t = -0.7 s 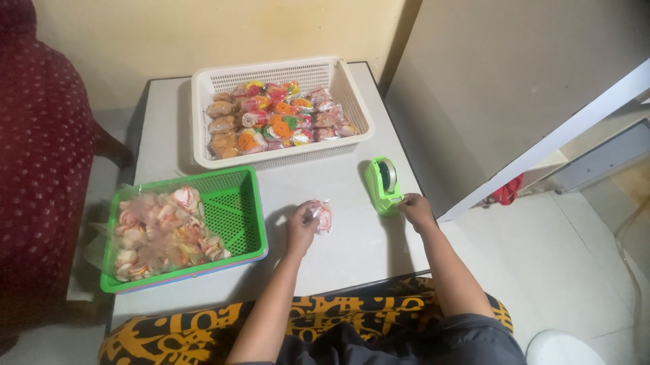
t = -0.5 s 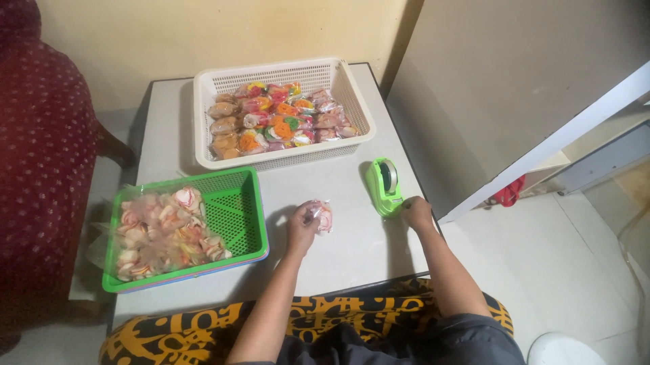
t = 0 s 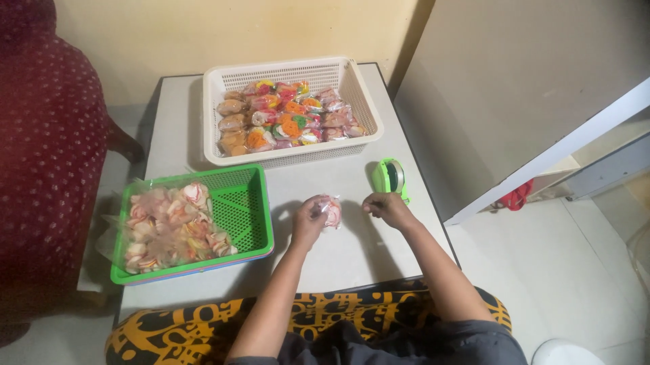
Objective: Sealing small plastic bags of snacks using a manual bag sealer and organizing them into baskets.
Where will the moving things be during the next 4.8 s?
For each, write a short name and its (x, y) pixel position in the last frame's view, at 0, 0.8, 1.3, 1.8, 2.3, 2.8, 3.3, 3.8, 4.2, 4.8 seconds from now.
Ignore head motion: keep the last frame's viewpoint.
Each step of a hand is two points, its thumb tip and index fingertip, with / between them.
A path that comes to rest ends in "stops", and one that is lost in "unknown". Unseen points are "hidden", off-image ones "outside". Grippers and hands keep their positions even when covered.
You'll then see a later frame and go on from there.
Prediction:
small clear bag of pink-and-white snacks: (330, 211) (325, 206) (325, 207) (332, 210) (340, 206) (347, 169) (346, 126) (339, 131) stops
left hand: (325, 213)/(328, 199) (328, 212)/(332, 199) (326, 214)/(330, 198) (335, 213)/(340, 199) (337, 213)/(330, 178) (340, 176)/(337, 164) (339, 142)/(340, 128) (335, 150)/(337, 137) (324, 167)/(326, 156) (254, 216)/(256, 206)
right hand: (364, 208)/(362, 205) (329, 211)/(326, 175) (322, 211)/(337, 179) (330, 210)/(337, 196) (339, 207)/(335, 189) (353, 171)/(349, 158) (349, 130)/(352, 124) (348, 143)/(348, 135) (344, 144)/(345, 137) (280, 183)/(276, 177)

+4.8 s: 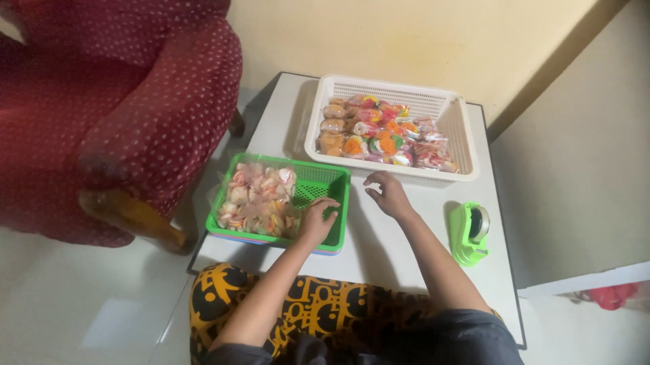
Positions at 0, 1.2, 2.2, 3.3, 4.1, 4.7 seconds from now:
small clear bag of red-and-cream snacks: (291, 223) (319, 204) hidden (385, 229) (391, 224) (388, 220)
left hand: (334, 212)/(339, 205) (303, 204)/(302, 206) (378, 237)/(385, 226) (373, 221)/(376, 217) (382, 214)/(379, 210) (378, 215)/(378, 216)
right hand: (367, 191)/(366, 184) (329, 192)/(331, 194) (399, 232)/(393, 228) (399, 220)/(396, 216) (399, 203)/(400, 203) (401, 203)/(402, 204)

